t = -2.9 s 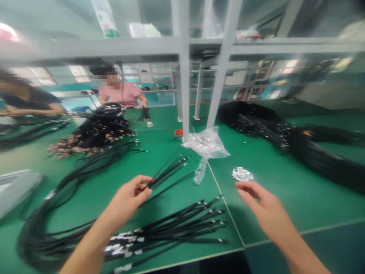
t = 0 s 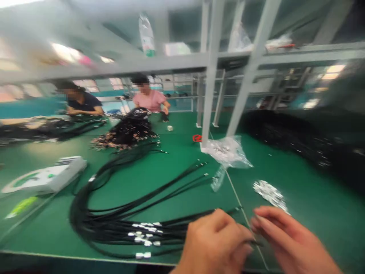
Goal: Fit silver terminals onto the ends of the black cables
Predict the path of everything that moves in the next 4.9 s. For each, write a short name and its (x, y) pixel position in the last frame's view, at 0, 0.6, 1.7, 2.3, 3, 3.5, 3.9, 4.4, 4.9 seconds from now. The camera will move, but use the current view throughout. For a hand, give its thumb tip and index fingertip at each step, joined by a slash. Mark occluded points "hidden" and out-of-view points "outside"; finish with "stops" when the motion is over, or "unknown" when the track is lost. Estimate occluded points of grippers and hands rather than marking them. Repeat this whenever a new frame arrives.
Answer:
black cable: (246, 242) (241, 217) (229, 222) (213, 220) (227, 215) (239, 219) (240, 222) (231, 222) (231, 224)
silver terminal: (255, 231) (251, 216) (239, 222) hidden hidden hidden hidden hidden hidden
silver terminal: hidden hidden hidden hidden hidden (252, 213) (250, 220) (242, 222) (236, 224)
left hand: (250, 245)/(255, 242) (238, 221)/(250, 221) (223, 220)/(231, 207) (212, 227)/(209, 229) (229, 221)/(227, 219) (232, 220)/(243, 219) (229, 223)/(241, 225) (227, 223)/(236, 211) (237, 228)/(240, 221)
right hand: (262, 221)/(257, 213) (255, 216)/(253, 213) (239, 220)/(237, 222) (240, 212)/(237, 218) (276, 208)/(275, 211) (256, 212)/(251, 213) (253, 216)/(249, 219) (242, 221)/(238, 223) (242, 219)/(244, 231)

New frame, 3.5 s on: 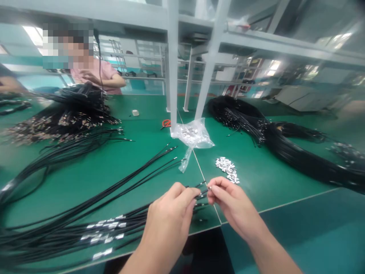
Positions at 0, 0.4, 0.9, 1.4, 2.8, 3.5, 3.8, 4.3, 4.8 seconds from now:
black cable: (198, 196) (199, 198) (192, 201) (191, 202) hidden hidden hidden hidden hidden
black cable: hidden hidden hidden hidden (161, 166) (190, 197) (192, 200) stops
silver terminal: (209, 188) (207, 194) (200, 199) (196, 201) hidden hidden hidden hidden hidden
silver terminal: hidden hidden hidden hidden hidden (217, 181) (200, 198) stops
left hand: (192, 199)/(202, 195) (189, 202)/(200, 201) (188, 202)/(196, 190) (196, 204)/(199, 198) (158, 168)/(159, 168) (184, 201)/(192, 200) (185, 203)/(192, 202) (184, 205)/(191, 206) (181, 203)/(189, 201)
right hand: (212, 186)/(209, 188) (209, 190)/(207, 194) (201, 197)/(197, 200) (200, 196)/(202, 205) (232, 175)/(229, 177) (216, 182)/(219, 183) (206, 201)/(205, 202) (205, 202)/(204, 202) (200, 198)/(200, 200)

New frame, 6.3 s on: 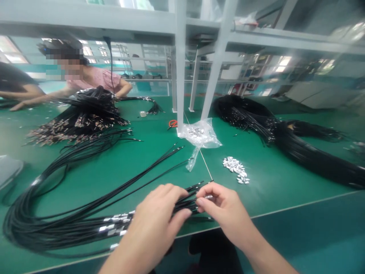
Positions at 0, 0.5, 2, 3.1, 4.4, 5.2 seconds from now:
black cable: (187, 201) (193, 196) (202, 193) (197, 188) (204, 194) (205, 196)
silver terminal: hidden (241, 169) (212, 189) (205, 190) (208, 194) (209, 195)
left hand: (181, 207)/(185, 201) (186, 196)/(192, 202) (192, 198)/(202, 193) (188, 193)/(201, 184) (202, 195)/(203, 203) (201, 196)/(203, 204)
right hand: (200, 201)/(198, 200) (239, 169)/(240, 171) (213, 189)/(215, 187) (208, 191)/(208, 188) (211, 196)/(212, 194) (209, 196)/(208, 195)

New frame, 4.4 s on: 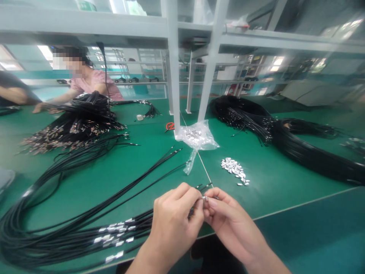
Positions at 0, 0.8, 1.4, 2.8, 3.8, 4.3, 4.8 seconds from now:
black cable: (201, 199) (202, 201) (191, 203) (138, 226) hidden hidden hidden
black cable: hidden hidden hidden hidden (176, 169) (196, 191) (211, 199)
left hand: (199, 200)/(201, 209) (198, 202)/(201, 210) (186, 205)/(188, 206) (131, 229)/(134, 235) (175, 174)/(176, 174) (194, 193)/(197, 195) (203, 203)/(211, 203)
right hand: (208, 201)/(209, 198) (206, 202)/(205, 200) (201, 201)/(200, 203) (201, 198)/(202, 197) (232, 168)/(230, 169) (233, 166)/(231, 168) (220, 192)/(220, 196)

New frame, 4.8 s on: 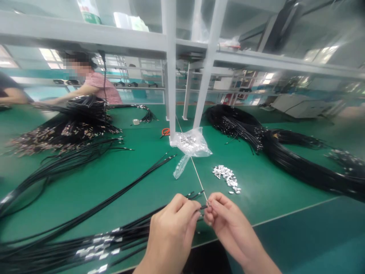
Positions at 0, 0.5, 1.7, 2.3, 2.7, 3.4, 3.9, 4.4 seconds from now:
black cable: (201, 208) (200, 209) (192, 207) (180, 199) (194, 204) (196, 207) (186, 210) (179, 212)
silver terminal: (208, 203) (205, 206) (196, 208) hidden hidden hidden hidden hidden
silver terminal: hidden hidden hidden hidden (208, 197) (201, 205) (190, 209) (184, 210)
left hand: (193, 212)/(201, 212) (191, 210)/(199, 214) (188, 210)/(191, 215) (172, 209)/(178, 200) (190, 206)/(197, 207) (188, 208)/(197, 210) (186, 211)/(193, 199) (186, 213)/(187, 212)
right hand: (211, 201)/(211, 204) (206, 205)/(206, 207) (202, 205)/(197, 200) (233, 190)/(232, 193) (210, 195)/(211, 196) (203, 203)/(205, 204) (191, 209)/(194, 212) (196, 208)/(199, 208)

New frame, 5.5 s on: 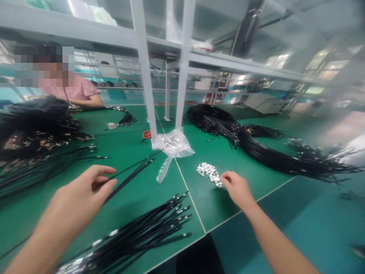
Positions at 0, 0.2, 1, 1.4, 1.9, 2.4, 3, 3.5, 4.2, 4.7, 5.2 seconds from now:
black cable: (114, 176) (144, 198) (188, 220) (185, 210) (177, 215) (172, 217) (173, 217) (173, 216) (178, 216) (176, 218) (175, 219)
silver terminal: hidden hidden (203, 179) (194, 203) (190, 208) (177, 216) hidden hidden hidden hidden hidden
silver terminal: hidden hidden hidden hidden hidden hidden hidden (215, 181) (195, 200) (192, 202) (190, 204)
left hand: (114, 182)/(111, 174) (144, 204)/(141, 197) (175, 226)/(187, 218) (173, 219)/(184, 213) (172, 219)/(183, 208) (176, 219)/(181, 208) (170, 226)/(175, 225) (171, 222)/(174, 220) (172, 222)/(181, 221) (170, 223)/(179, 225) (167, 225)/(177, 228)
right hand: (222, 177)/(221, 181) (215, 179)/(212, 181) (206, 179)/(203, 182) (198, 201)/(196, 200) (191, 207)/(190, 211) (184, 210)/(183, 211) (198, 195)/(193, 193) (218, 184)/(218, 185) (197, 198)/(199, 199) (195, 199)/(196, 201) (192, 202)/(194, 203)

